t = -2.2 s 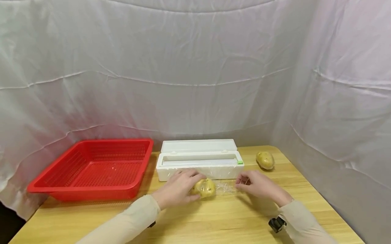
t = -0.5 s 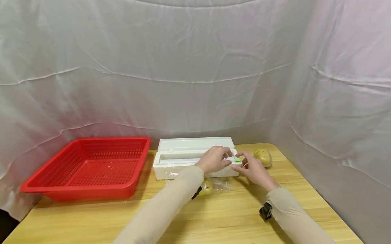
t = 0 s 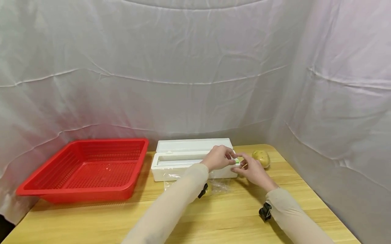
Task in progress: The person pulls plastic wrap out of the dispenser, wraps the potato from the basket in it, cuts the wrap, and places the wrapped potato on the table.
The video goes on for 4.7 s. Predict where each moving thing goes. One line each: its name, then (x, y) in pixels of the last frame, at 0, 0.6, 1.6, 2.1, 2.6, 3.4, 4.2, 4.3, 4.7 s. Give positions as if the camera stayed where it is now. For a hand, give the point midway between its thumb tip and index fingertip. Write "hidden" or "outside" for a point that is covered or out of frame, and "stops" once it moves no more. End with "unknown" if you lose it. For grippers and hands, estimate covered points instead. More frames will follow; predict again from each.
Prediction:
green slide cutter: (237, 163) (237, 163) (234, 162) (232, 161) (232, 162) (233, 162) (227, 163) (225, 163) (215, 163)
left hand: (237, 161) (237, 163) (233, 163) (229, 162) (232, 163) (232, 164) (226, 163) (224, 164) (215, 164)

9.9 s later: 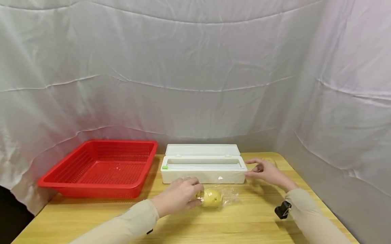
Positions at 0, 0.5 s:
right hand: (246, 168) (242, 175)

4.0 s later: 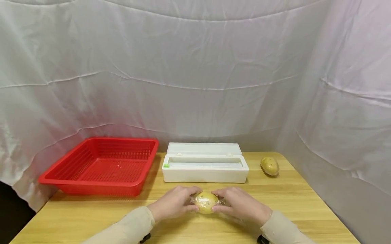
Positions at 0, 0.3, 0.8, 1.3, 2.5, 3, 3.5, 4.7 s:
clear plastic wrap sheet: (206, 203) (209, 206) (207, 210) (205, 212) (201, 208) (202, 206) (204, 203) (203, 203)
left hand: (202, 200) (202, 199) (199, 199) (195, 223) (203, 216) (203, 225) (200, 209) (199, 197)
right hand: (211, 200) (212, 203) (214, 209) (220, 225) (210, 215) (211, 215) (213, 211) (209, 204)

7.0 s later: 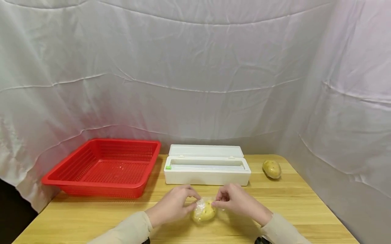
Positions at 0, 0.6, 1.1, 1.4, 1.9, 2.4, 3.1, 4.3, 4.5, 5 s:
clear plastic wrap sheet: (203, 209) (207, 209) (205, 216) (205, 216) (205, 217) (204, 217) (205, 212) (203, 209) stops
left hand: (200, 202) (203, 208) (200, 205) (200, 209) (203, 242) (203, 242) (200, 218) (200, 204) (200, 204) (203, 203)
right hand: (215, 205) (215, 205) (214, 222) (215, 234) outside outside (213, 218) (208, 202) (206, 207) (207, 207)

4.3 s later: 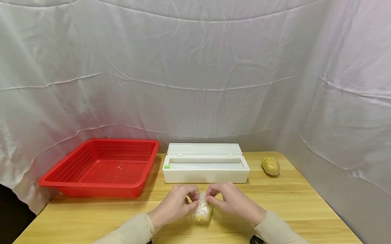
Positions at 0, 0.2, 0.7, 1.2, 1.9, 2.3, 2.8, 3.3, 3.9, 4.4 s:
yellow potato: (202, 209) (202, 210) (203, 209) (203, 209) (202, 209) (203, 208) (202, 205) (205, 203) (210, 211) (208, 213)
clear plastic wrap sheet: (202, 207) (202, 208) (203, 207) (203, 208) (202, 207) (203, 207) (202, 204) (205, 202) (210, 211) (208, 212)
left hand: (199, 202) (200, 203) (202, 201) (201, 204) (199, 206) (199, 208) (200, 204) (204, 203) (206, 198) (206, 202)
right hand: (207, 200) (205, 205) (206, 205) (206, 205) (208, 211) (208, 212) (208, 206) (210, 197) (214, 196) (211, 205)

